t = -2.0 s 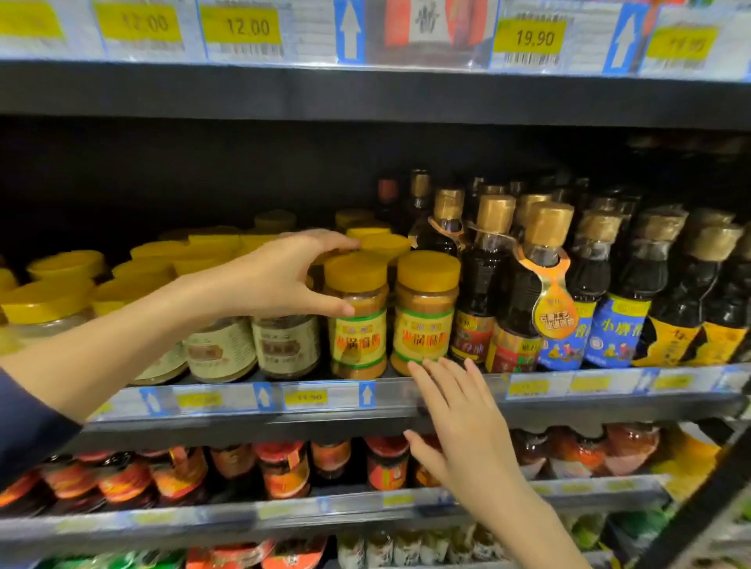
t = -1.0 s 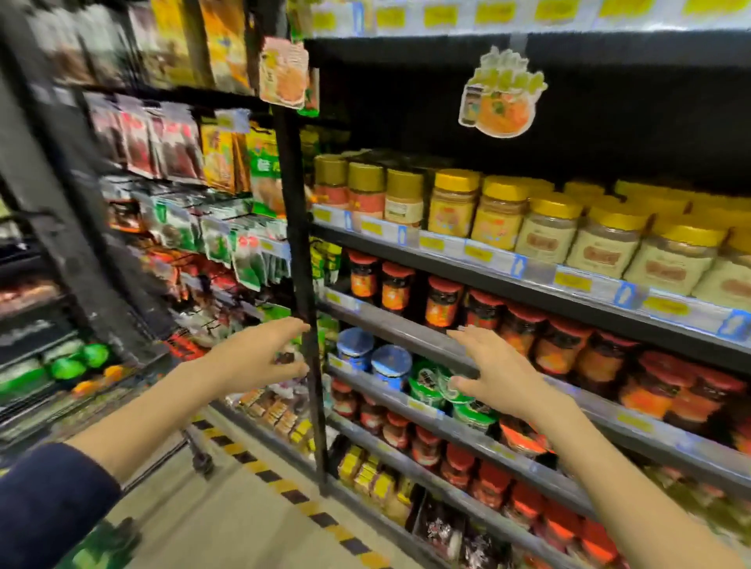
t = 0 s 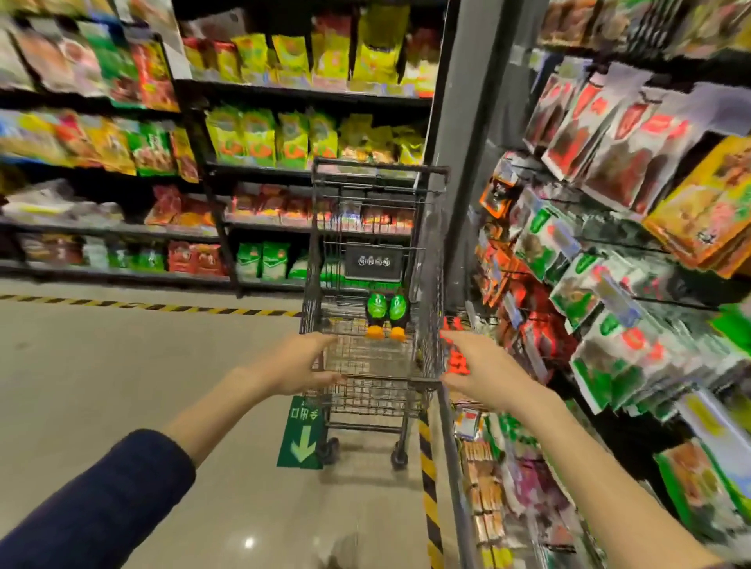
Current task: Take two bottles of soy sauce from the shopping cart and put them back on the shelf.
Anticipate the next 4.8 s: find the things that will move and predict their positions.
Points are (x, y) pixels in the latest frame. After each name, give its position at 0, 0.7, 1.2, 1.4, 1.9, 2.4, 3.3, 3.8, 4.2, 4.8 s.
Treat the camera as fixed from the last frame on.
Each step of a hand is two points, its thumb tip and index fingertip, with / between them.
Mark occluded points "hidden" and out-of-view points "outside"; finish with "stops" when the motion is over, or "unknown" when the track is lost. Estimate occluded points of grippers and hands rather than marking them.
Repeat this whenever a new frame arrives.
green-label oyster sauce bottle with orange cap: (377, 312) (377, 312) (377, 312) (377, 312) (377, 315) (372, 299) (366, 265) (358, 225) (377, 185) (580, 228)
green-label oyster sauce bottle with orange cap: (398, 313) (398, 313) (398, 313) (398, 313) (399, 312) (400, 325) (393, 305) (400, 238) (429, 199) (717, 348)
left hand: (344, 373)/(339, 329) (354, 280)/(349, 266) (377, 298)/(358, 306) (378, 310)/(363, 314) (384, 323)/(374, 327) (381, 301)/(368, 311) (376, 262)/(361, 280) (362, 231)/(357, 234) (372, 202)/(375, 192) (519, 273)/(562, 239)
right hand: (434, 371)/(435, 323) (396, 275)/(405, 259) (396, 291)/(400, 286) (395, 295)/(404, 293) (394, 307)/(400, 305) (394, 319)/(405, 322) (388, 295)/(394, 300) (390, 235)/(391, 236) (394, 205)/(406, 198) (513, 294)/(638, 334)

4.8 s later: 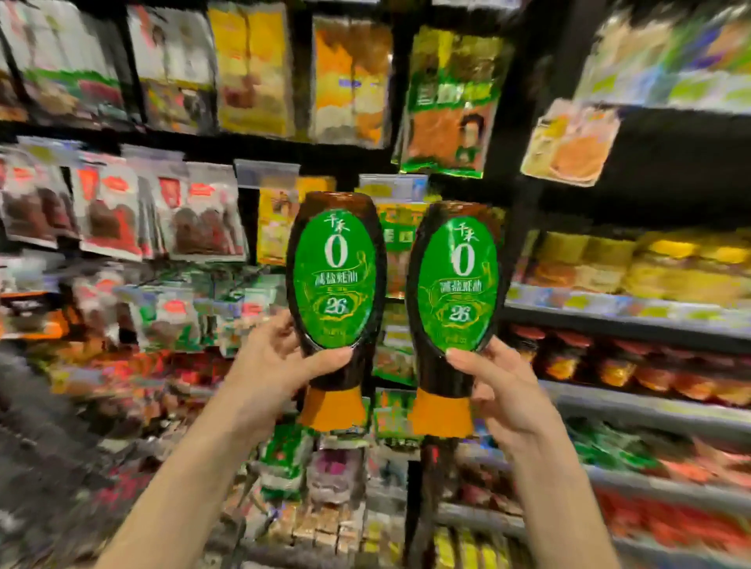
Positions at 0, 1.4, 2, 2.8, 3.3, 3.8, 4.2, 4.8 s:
green-label oyster sauce bottle with orange cap: (336, 299) outside outside outside outside outside outside outside
green-label oyster sauce bottle with orange cap: (455, 307) hidden hidden outside outside outside outside outside
left hand: (339, 360)/(325, 315) outside outside outside outside outside outside outside

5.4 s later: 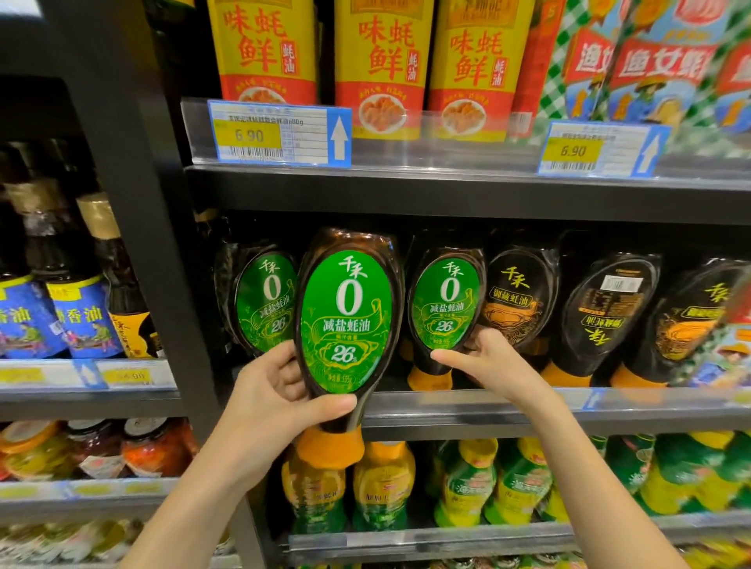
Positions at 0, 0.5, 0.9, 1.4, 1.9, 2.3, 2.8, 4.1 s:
green-label oyster sauce bottle with orange cap: (346, 337) (371, 315) (378, 310) (366, 306) (362, 320) (356, 315) stops
left hand: (365, 416)/(340, 344) (379, 381)/(366, 322) (391, 388)/(364, 328) (378, 365)/(351, 307) (373, 371)/(348, 318) (375, 364)/(346, 319) (371, 353)/(341, 322) (366, 367)/(321, 328)
right hand: (431, 351)/(430, 329) (429, 351)/(431, 330) (449, 338)/(470, 347) (386, 288)/(384, 221) (369, 304)/(378, 242) (357, 284)/(361, 216) (362, 271)/(365, 218) (470, 273)/(457, 231)

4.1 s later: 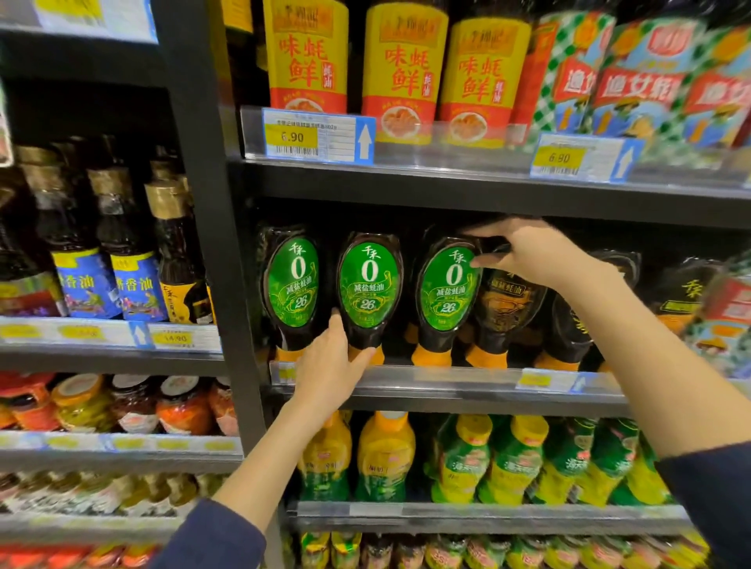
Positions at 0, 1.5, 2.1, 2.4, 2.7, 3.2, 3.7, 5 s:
left hand: (374, 344)/(335, 308) (396, 376)/(372, 325) (376, 391)/(358, 337) (290, 453)/(291, 386) (30, 542)/(49, 452) outside outside outside
right hand: (469, 262)/(459, 225) (405, 386)/(436, 342) (385, 409)/(413, 374) (306, 471)/(348, 431) (74, 550)/(140, 464) outside outside outside

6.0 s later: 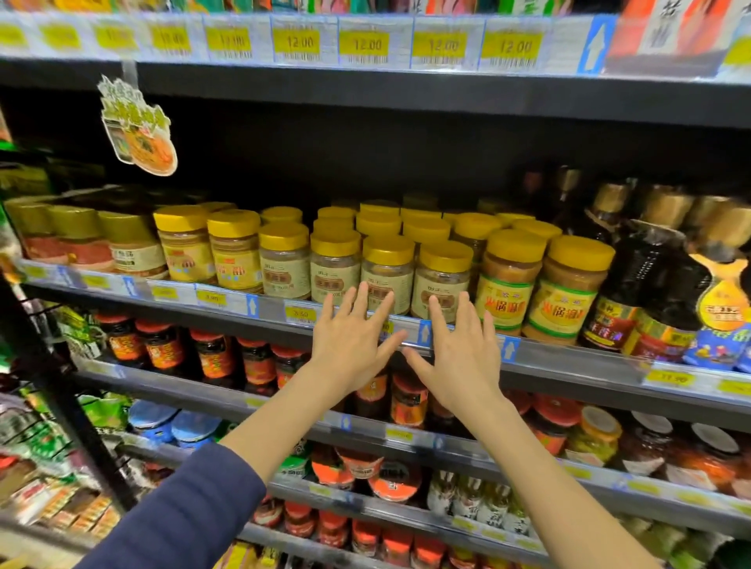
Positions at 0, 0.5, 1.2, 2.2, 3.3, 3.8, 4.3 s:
left hand: (404, 328)/(393, 284) (411, 319)/(398, 279) (269, 306)/(272, 285) (255, 305)/(252, 289) (188, 287)/(200, 277) (74, 275)/(95, 265) (78, 278)/(98, 261)
right hand: (401, 339)/(435, 289) (406, 343)/(444, 298) (288, 310)/(319, 274) (259, 313)/(289, 287) (179, 283)/(222, 255) (80, 281)/(114, 258) (89, 281)/(130, 260)

